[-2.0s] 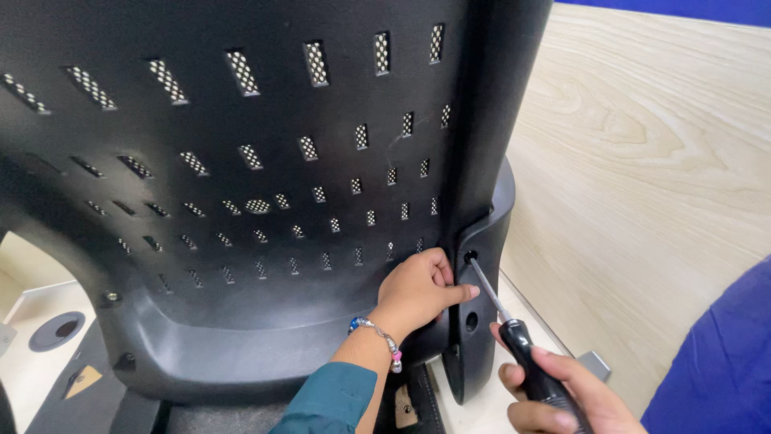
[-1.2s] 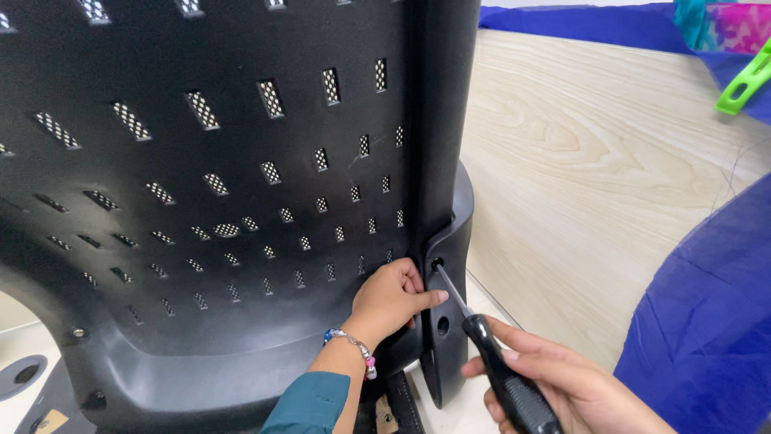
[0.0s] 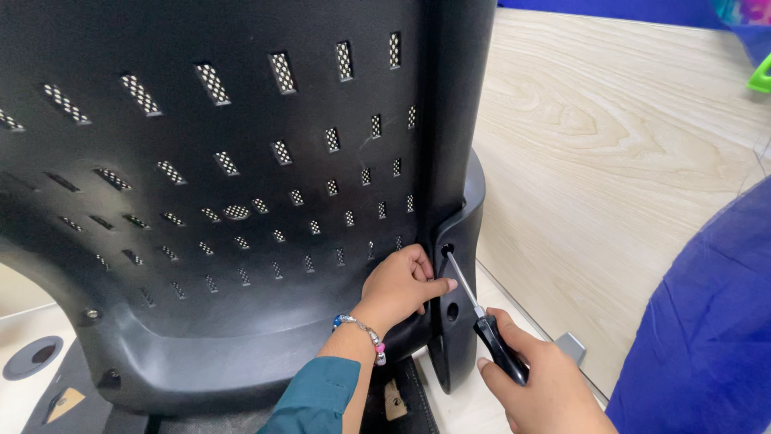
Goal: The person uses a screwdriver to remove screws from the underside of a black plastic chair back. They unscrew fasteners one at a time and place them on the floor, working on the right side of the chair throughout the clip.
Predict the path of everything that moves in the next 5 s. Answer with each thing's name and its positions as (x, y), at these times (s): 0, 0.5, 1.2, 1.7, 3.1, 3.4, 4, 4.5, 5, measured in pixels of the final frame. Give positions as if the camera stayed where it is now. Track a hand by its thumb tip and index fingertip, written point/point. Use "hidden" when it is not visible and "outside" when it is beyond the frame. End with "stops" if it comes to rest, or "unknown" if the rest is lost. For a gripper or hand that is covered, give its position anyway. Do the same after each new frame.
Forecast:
black-handled screwdriver: (488, 330) (496, 336) (488, 331) (509, 330) (493, 327) (501, 313) (507, 320) (479, 330) (478, 330)
left hand: (454, 287)/(427, 283) (453, 286)/(424, 284) (454, 286)/(426, 283) (453, 287)/(424, 284) (453, 279)/(425, 281) (452, 280)/(425, 282) (451, 282)/(425, 282) (447, 262)/(435, 277) (450, 258)/(464, 273)
right hand: (483, 366)/(493, 313) (526, 349)/(480, 341) (486, 369)/(497, 316) (548, 349)/(496, 340) (525, 340)/(499, 330) (528, 325)/(509, 337) (507, 347)/(491, 306) (489, 378)/(481, 300) (507, 340)/(488, 308)

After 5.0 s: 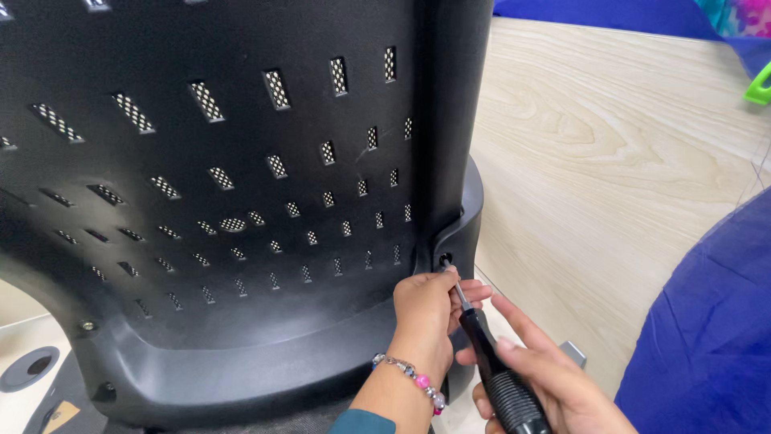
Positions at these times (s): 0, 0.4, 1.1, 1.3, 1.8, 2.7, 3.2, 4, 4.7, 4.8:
black-handled screwdriver: (478, 338) (495, 336) (477, 340) (479, 334) (487, 337) (486, 339) (480, 333) (475, 329) (482, 321) (488, 321)
left hand: (450, 265)/(464, 280) (459, 266)/(472, 281) (449, 269)/(464, 272) (443, 265)/(460, 263) (452, 255)/(469, 278) (460, 266)/(476, 282) (456, 259)/(480, 277) (453, 266)/(468, 269) (470, 265)/(488, 261) (460, 260)/(480, 262)
right hand: (507, 347)/(488, 315) (523, 345)/(476, 344) (510, 338)/(464, 397) (522, 359)/(465, 370) (508, 351)/(477, 360) (508, 355)/(493, 394) (518, 354)/(478, 348) (505, 355)/(461, 367) (494, 342)/(480, 355) (496, 335)/(483, 356)

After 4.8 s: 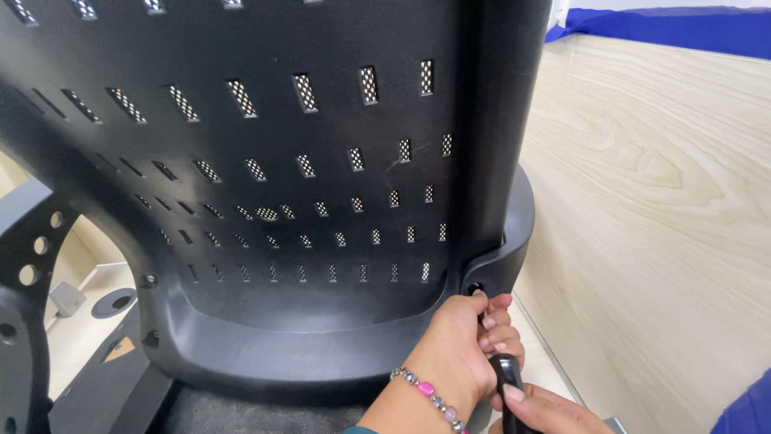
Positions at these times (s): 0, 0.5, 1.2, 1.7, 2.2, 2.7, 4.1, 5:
black-handled screwdriver: (505, 368) (503, 369) (495, 375) (489, 378) (488, 382) (479, 384) (488, 403) (499, 390)
left hand: (484, 295)/(504, 303) (478, 289)/(508, 300) (475, 303)/(482, 304) (468, 307)/(492, 315) (466, 302)/(484, 326) (479, 305)/(484, 319) (492, 334)/(499, 347) (490, 342)/(507, 336)
right hand: (513, 385)/(495, 404) (526, 382)/(490, 408) (544, 405)/(488, 393) (515, 402)/(485, 404) (525, 416)/(487, 429) outside/(472, 430) outside outside

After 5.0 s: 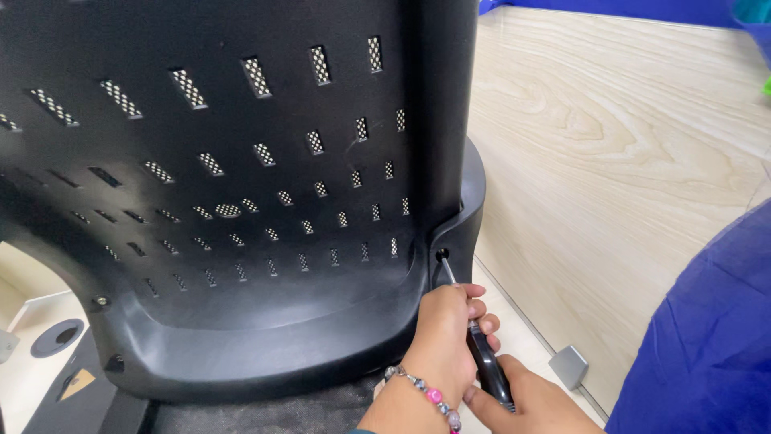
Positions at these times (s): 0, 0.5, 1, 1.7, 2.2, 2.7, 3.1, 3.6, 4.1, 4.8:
black-handled screwdriver: (477, 341) (466, 343) (469, 347) (478, 339) (474, 343) (451, 340) (469, 345) (464, 348) (475, 341) (480, 348)
left hand: (464, 299)/(478, 291) (453, 273)/(466, 275) (453, 278)/(464, 284) (456, 273)/(478, 283) (453, 269)/(460, 296) (443, 259)/(444, 285) (451, 266)/(471, 289) (445, 266)/(442, 287) (446, 271)/(474, 285) (448, 261)/(452, 296)
right hand: (471, 392)/(494, 399) (482, 359)/(459, 354) (459, 372)/(460, 391) (484, 359)/(486, 392) (468, 388)/(477, 391) (469, 372)/(438, 397) (470, 383)/(465, 405) (503, 359)/(461, 353) (501, 364)/(455, 374) (512, 366)/(463, 398)

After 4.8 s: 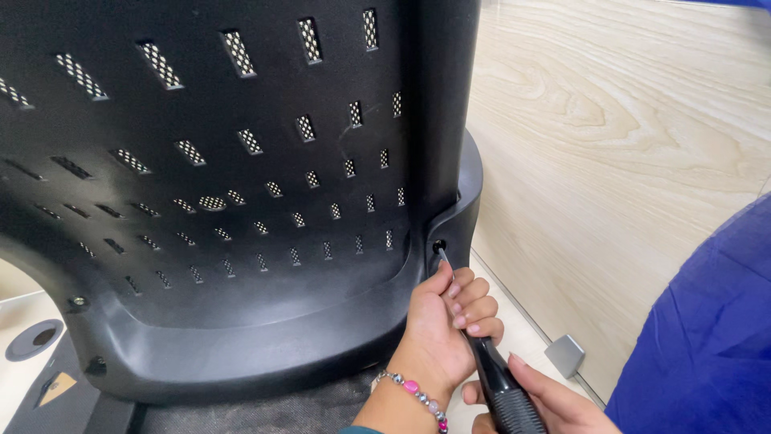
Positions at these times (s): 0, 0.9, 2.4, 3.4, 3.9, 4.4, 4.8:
left hand: (447, 253)/(452, 289) (440, 261)/(443, 287) (449, 259)/(476, 282) (450, 263)/(474, 277) (448, 260)/(461, 281) (447, 255)/(449, 277) (446, 262)/(459, 281)
right hand: (513, 358)/(464, 392) (481, 350)/(467, 392) (478, 381)/(500, 369) (480, 376)/(497, 378) (490, 369)/(483, 374) (471, 353)/(467, 384) (481, 386)/(513, 380)

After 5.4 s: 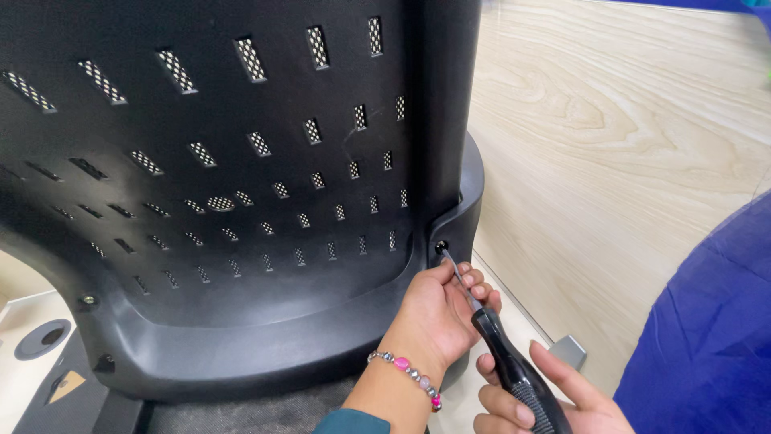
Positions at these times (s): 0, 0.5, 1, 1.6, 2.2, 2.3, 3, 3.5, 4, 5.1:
black-handled screwdriver: (493, 333) (483, 333) (483, 335) (492, 327) (497, 321) (494, 326) (499, 323) (513, 323) (497, 333) (498, 329)
left hand: (447, 260)/(460, 274) (445, 257)/(481, 267) (445, 262)/(458, 272) (448, 254)/(477, 269) (456, 242)/(465, 266) (459, 244)/(467, 270) (433, 249)/(420, 271) (436, 252)/(423, 271) stops
right hand: (532, 349)/(486, 366) (491, 352)/(484, 379) (497, 344)/(474, 366) (501, 346)/(489, 373) (532, 335)/(482, 335) (523, 340)/(477, 336) (495, 370)/(509, 306) (549, 353)/(519, 337) (504, 365)/(501, 349) (508, 363)/(513, 341)

